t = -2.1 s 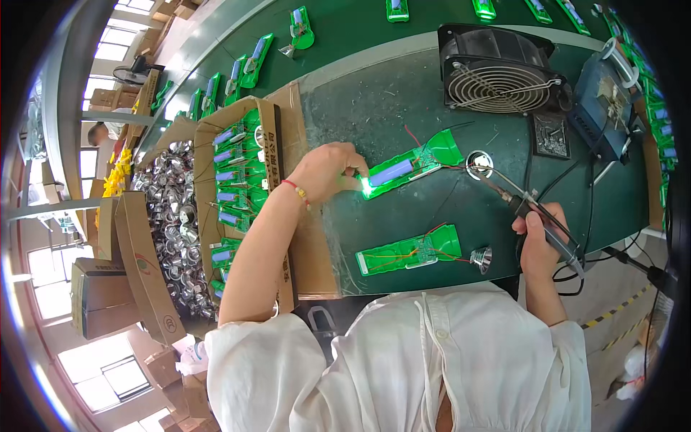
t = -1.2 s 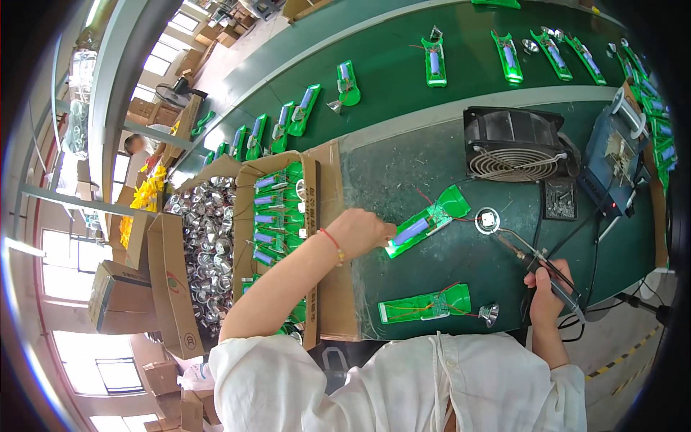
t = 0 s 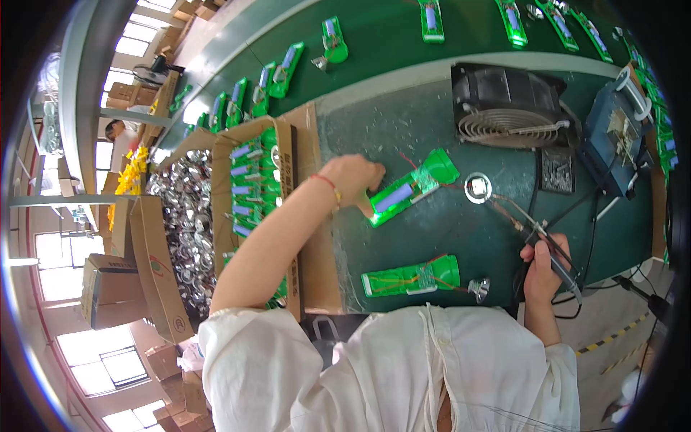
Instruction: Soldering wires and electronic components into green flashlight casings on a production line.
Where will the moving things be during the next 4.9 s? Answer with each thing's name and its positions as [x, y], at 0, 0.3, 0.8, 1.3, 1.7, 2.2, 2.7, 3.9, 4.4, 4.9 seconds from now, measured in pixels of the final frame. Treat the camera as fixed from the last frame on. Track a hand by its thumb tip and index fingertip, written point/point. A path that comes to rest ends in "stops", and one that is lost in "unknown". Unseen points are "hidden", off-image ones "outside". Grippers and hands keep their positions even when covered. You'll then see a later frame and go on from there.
soldering iron with solder feeder: [547, 248] [548, 252] [553, 255] [551, 251] [536, 246] [539, 247] [553, 236] [533, 239] [524, 259] [508, 261]
green flashlight casing with battery: [413, 188] [414, 187] [416, 185] [387, 144] [412, 27] [421, 31] stops
green flashlight casing with battery: [286, 69] [286, 69] [286, 69] [286, 69] [286, 69] [305, 56] [392, 177] [407, 190] stops
silver reflector cup: hidden hidden hidden hidden hidden hidden hidden [264, 224] [357, 236] [357, 236]
left hand: [370, 214]/[366, 184] [369, 212]/[366, 189] [370, 210]/[365, 190] [366, 180]/[362, 136] [419, 49]/[392, 30] [319, 76]/[306, 63] [407, 211]/[396, 167] [282, 206]/[283, 191] [376, 194]/[361, 189] [377, 206]/[370, 206]
right hand: [539, 239]/[540, 236] [543, 243]/[543, 239] [546, 243]/[545, 240] [542, 238]/[544, 236] [529, 238]/[532, 236] [531, 241]/[534, 238] [546, 231]/[547, 225] [526, 237]/[533, 225] [515, 255]/[523, 241] [499, 258]/[506, 245]

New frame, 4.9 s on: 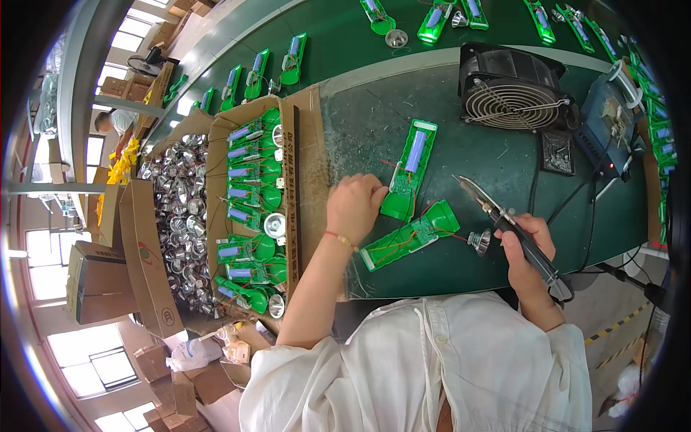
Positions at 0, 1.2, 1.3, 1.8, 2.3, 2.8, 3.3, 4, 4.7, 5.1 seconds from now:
soldering iron with solder feeder: [516, 235] [482, 232] [481, 233] [485, 232] [490, 233] [487, 232] [481, 227] [484, 220] [539, 227] [554, 221]
left hand: [381, 187]/[373, 187] [397, 203]/[395, 198] [397, 202]/[395, 198] [397, 201]/[395, 197] [395, 203]/[393, 194] [387, 209]/[388, 201] [394, 198]/[391, 197] [395, 196]/[391, 198] [393, 142]/[413, 139] [385, 200]/[380, 166]
right hand: [507, 232]/[513, 220] [464, 224]/[471, 221] [462, 225]/[470, 222] [471, 224]/[479, 219] [475, 225]/[481, 221] [472, 226]/[480, 221] [460, 222]/[468, 214] [469, 213]/[475, 209] [533, 218]/[534, 215] [549, 214]/[548, 210]

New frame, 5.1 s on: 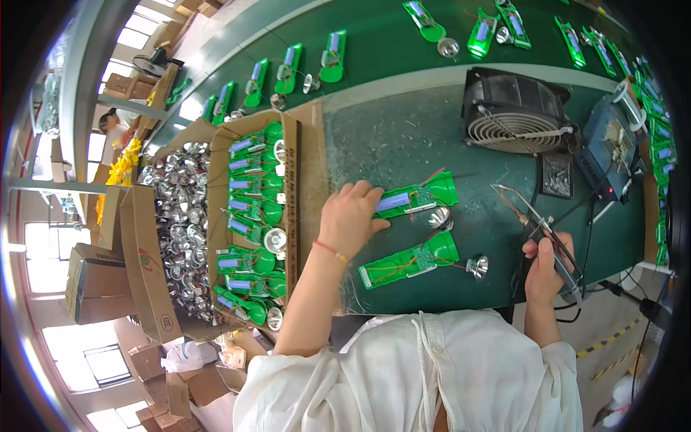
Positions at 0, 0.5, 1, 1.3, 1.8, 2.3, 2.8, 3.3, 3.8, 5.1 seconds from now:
soldering iron with solder feeder: [548, 243] [511, 261] [502, 248] [496, 242] [495, 237] [511, 244] [495, 242] [518, 249] [554, 250] [504, 252]
left hand: [381, 219]/[377, 186] [402, 228]/[406, 220] [412, 210]/[410, 206] [409, 210]/[407, 207] [408, 209]/[406, 209] [408, 208]/[404, 209] [407, 207]/[404, 208] [407, 207]/[404, 208] [405, 205]/[402, 205] [392, 221]/[394, 205]
right hand: [544, 236]/[544, 232] [498, 258]/[507, 249] [484, 239]/[492, 235] [481, 231]/[486, 229] [483, 228]/[486, 226] [499, 233]/[503, 229] [477, 234]/[483, 229] [506, 239]/[511, 231] [543, 247]/[549, 241] [490, 241]/[496, 235]

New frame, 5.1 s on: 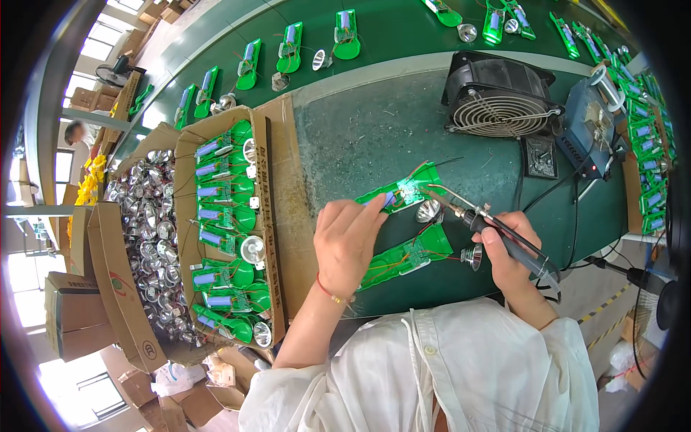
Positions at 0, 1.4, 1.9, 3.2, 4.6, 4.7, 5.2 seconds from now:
soldering iron with solder feeder: [500, 238] [499, 230] [494, 232] [542, 232] [522, 231] [523, 229] [530, 237]
green flashlight casing with battery: [396, 192] [396, 192] [396, 192] [378, 187] [444, 21] stops
silver reflector cup: [430, 212] [430, 212] [430, 212] [430, 204] outside stops
left hand: [381, 216]/[382, 199] [403, 209]/[404, 207] [400, 209]/[401, 207] [351, 213]/[352, 179] unknown
right hand: [486, 228]/[490, 221] [483, 222]/[489, 220] [478, 225]/[484, 221] [532, 228]/[540, 220] [512, 225]/[518, 218] [516, 223]/[520, 216] [522, 227]/[527, 219]

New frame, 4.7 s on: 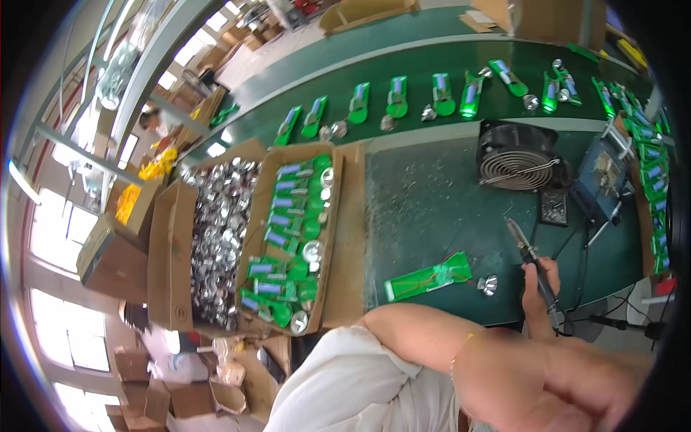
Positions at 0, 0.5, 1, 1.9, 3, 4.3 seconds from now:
soldering iron with solder feeder: [537, 270] [542, 278] [567, 275] [536, 271] [531, 272] [524, 283]
green flashlight casing with battery: [443, 94] [443, 94] [443, 94] [443, 94] [443, 94] [473, 96]
right hand: [530, 265]/[535, 259] [536, 269]/[541, 262] [562, 262]/[568, 255] [531, 268]/[533, 261] [526, 270]/[530, 259] [518, 280]/[523, 273]

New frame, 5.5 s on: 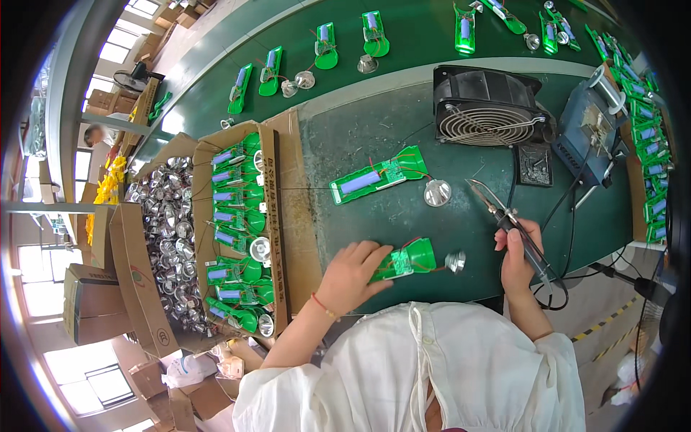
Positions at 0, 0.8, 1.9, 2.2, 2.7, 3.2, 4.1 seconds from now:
soldering iron with solder feeder: [520, 235] [496, 246] [466, 237] [477, 240] [481, 243] [481, 244] [472, 246]
green flashlight casing with battery: [380, 175] [395, 199] [383, 194] stops
left hand: [386, 280]/[389, 246] [383, 199]/[387, 189] [387, 205]/[384, 204] [387, 207]/[384, 206] [377, 216]/[367, 215] [382, 208]/[385, 197] [390, 218]/[390, 214]
right hand: [513, 227]/[513, 220] [487, 244]/[490, 232] [451, 229]/[458, 229] [458, 232]/[465, 226] [462, 235]/[469, 231] [463, 235]/[469, 231] [457, 238]/[463, 235]

